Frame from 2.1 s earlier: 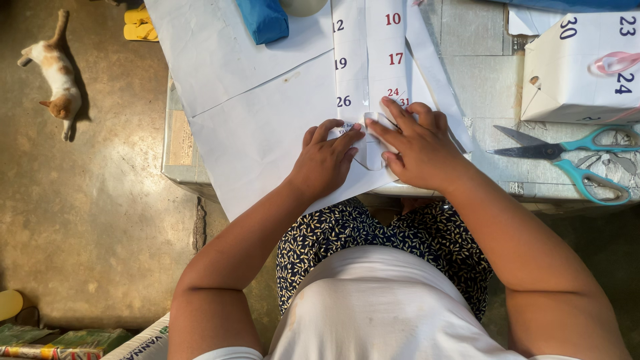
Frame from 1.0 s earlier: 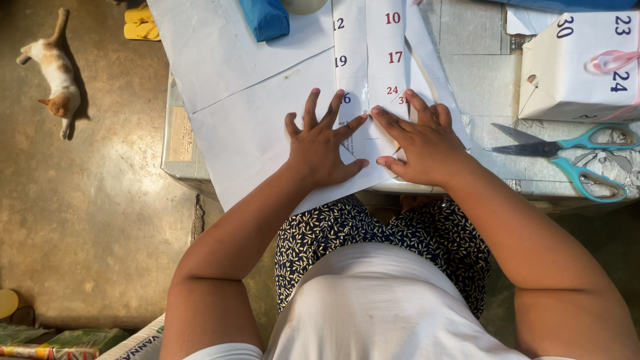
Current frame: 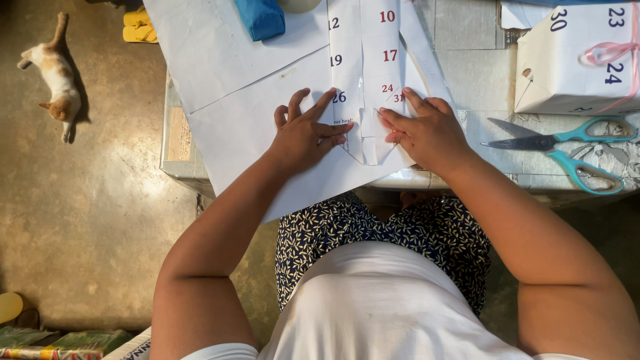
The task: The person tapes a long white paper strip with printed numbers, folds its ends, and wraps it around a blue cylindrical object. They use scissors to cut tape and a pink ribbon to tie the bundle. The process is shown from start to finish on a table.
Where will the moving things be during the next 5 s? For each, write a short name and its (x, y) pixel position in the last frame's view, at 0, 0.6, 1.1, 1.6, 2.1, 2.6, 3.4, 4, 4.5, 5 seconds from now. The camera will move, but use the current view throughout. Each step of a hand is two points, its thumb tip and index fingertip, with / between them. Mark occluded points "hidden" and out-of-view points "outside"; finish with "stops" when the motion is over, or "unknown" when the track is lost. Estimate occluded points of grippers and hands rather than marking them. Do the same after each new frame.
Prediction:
left hand: (343, 145)/(349, 133) (358, 166)/(349, 129) (360, 170)/(343, 123) (360, 175)/(348, 124) (356, 162)/(357, 154) (359, 148)/(353, 148) (357, 135)/(350, 138) (358, 138)/(347, 130) (356, 145)/(362, 134) (346, 151)/(358, 133)
right hand: (389, 139)/(381, 116) (385, 145)/(388, 97) (382, 167)/(389, 117) (370, 156)/(375, 109) (385, 160)/(383, 153) (381, 149)/(388, 147) (379, 138)/(392, 137) (377, 137)/(396, 139) (375, 140)/(370, 139) (391, 148)/(378, 137)

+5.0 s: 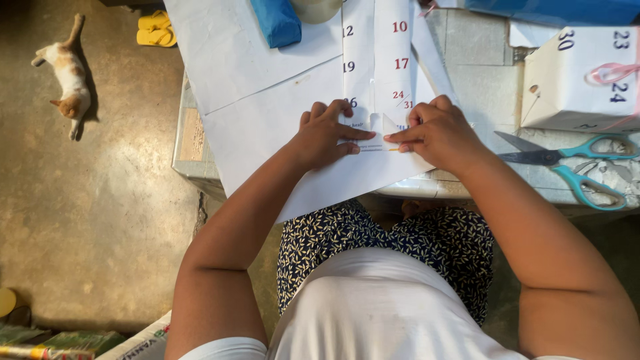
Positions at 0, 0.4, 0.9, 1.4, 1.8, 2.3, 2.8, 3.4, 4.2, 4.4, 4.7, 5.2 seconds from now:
left hand: (356, 155)/(368, 138) (362, 146)/(366, 135) (366, 139)/(364, 114) (366, 141)/(366, 116) (367, 139)/(363, 124) (368, 138)/(375, 125) (368, 141)/(372, 132) (370, 156)/(372, 128) (368, 157)/(371, 129) (367, 158)/(372, 130) (366, 162)/(369, 130) (383, 169)/(370, 126)
right hand: (400, 154)/(387, 143) (393, 143)/(390, 136) (386, 139)/(389, 113) (387, 137)/(391, 120) (390, 129)/(392, 125) (397, 130)/(385, 129) (395, 135)/(386, 130) (395, 146)/(385, 127) (391, 152)/(388, 122) (394, 154)/(383, 132) stops

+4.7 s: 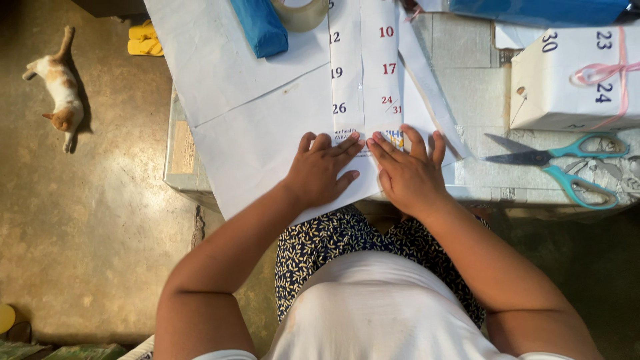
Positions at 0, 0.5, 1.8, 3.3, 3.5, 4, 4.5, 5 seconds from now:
white calendar paper sleeve with printed numbers: (365, 69) (363, 67) (360, 63) (362, 52) stops
roll of clear tape: (301, 9) (301, 9) outside (438, 175) (437, 175) (435, 175) stops
left hand: (356, 176)/(358, 143) (373, 182)/(359, 140) (376, 181)/(358, 140) (366, 186)/(374, 184) (363, 182)/(373, 184) (372, 179)/(372, 177) (373, 179)/(372, 181) (367, 172)/(370, 169)
right hand: (383, 169)/(372, 146) (382, 169)/(375, 143) (319, 25)/(306, 10) (430, 184)/(428, 183) (436, 190)/(428, 184) (431, 191)/(426, 186) stops

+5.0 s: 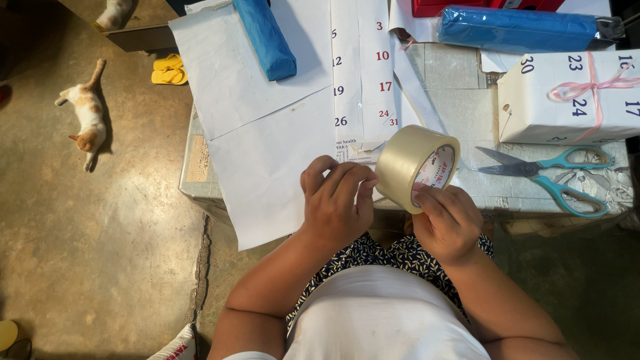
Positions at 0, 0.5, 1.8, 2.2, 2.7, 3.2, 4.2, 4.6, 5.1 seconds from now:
roll of clear tape: (416, 169) (401, 180) (370, 213) (309, 181) (303, 179) (302, 180) stops
scissors with turquoise handles: (536, 169) (536, 169) (536, 169) (536, 169) (532, 178) (517, 169) (349, 145) stops
left hand: (366, 178)/(368, 175) (368, 195)/(368, 182) (378, 233)/(365, 145) (318, 201)/(302, 118) (310, 194)/(297, 120) (311, 198)/(297, 121) (310, 202)/(295, 129) (311, 201)/(296, 138) (311, 202)/(280, 114)
right hand: (421, 198)/(417, 193) (398, 212)/(399, 206) (394, 227)/(373, 215) (585, 193)/(579, 175) (554, 197)/(564, 169) (524, 214)/(518, 170) (383, 163)/(387, 149) (383, 153)/(392, 153) (380, 174)/(394, 135)

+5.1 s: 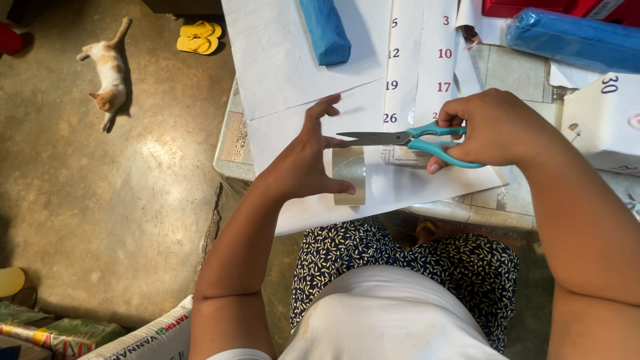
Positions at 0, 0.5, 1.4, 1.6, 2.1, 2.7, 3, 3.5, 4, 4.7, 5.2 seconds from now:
white calendar paper sleeve with printed numbers: (419, 74) (419, 74) (419, 74) (419, 74) (420, 82) (415, 84) (417, 85) (417, 86) (419, 87) (415, 86) (393, 102)
roll of clear tape: (348, 176) (344, 171) (295, 155) stops
scissors with turquoise handles: (408, 138) (530, 175) (584, 197) (606, 197) stops
left hand: (354, 195)/(334, 97) (347, 184)/(316, 98) (321, 182)/(286, 150) (367, 178)/(377, 176) (407, 172)/(408, 165) (390, 178)/(403, 162) (388, 183)/(393, 155) (383, 185)/(407, 157) (388, 188)/(404, 158) (383, 190)/(391, 157) (404, 206)/(394, 185)
right hand: (431, 175)/(449, 135) (534, 217)/(570, 195) (612, 217)/(629, 205) (510, 190)/(520, 169) (430, 171)/(431, 166) (423, 153)/(426, 155) (418, 158)/(423, 162) (416, 160)/(424, 162) (414, 164)/(428, 166) (424, 162)/(447, 165) (428, 143)/(446, 135)

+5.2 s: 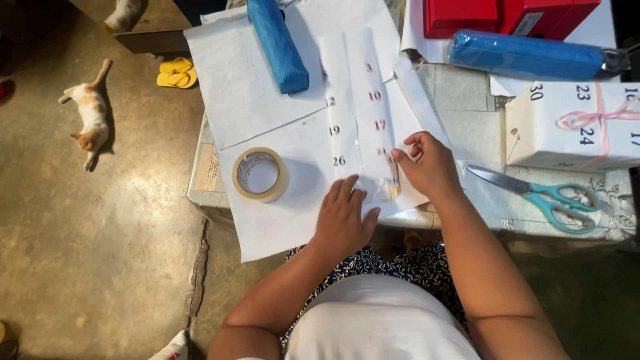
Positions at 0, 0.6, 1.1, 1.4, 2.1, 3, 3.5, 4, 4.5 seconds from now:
white calendar paper sleeve with printed numbers: (358, 117) (383, 114) (466, 73) (383, 137) (370, 109) (402, 124) (381, 121) (281, 123) (172, 138)
left hand: (374, 212)/(363, 193) (398, 207)/(334, 140) (369, 157)/(364, 84) (303, 153)/(317, 100) (308, 122)/(337, 80) (298, 95)/(282, 74) (259, 96)/(258, 72) (297, 193)/(270, 104) (226, 163)/(145, 97)
right hand: (391, 152)/(407, 144) (403, 154)/(402, 138) (611, 165)/(616, 115) (517, 195)/(519, 169) (452, 160)/(474, 137) (521, 129)/(513, 120) (487, 126)/(491, 124) (354, 101)/(347, 100) (282, 63)/(298, 53)

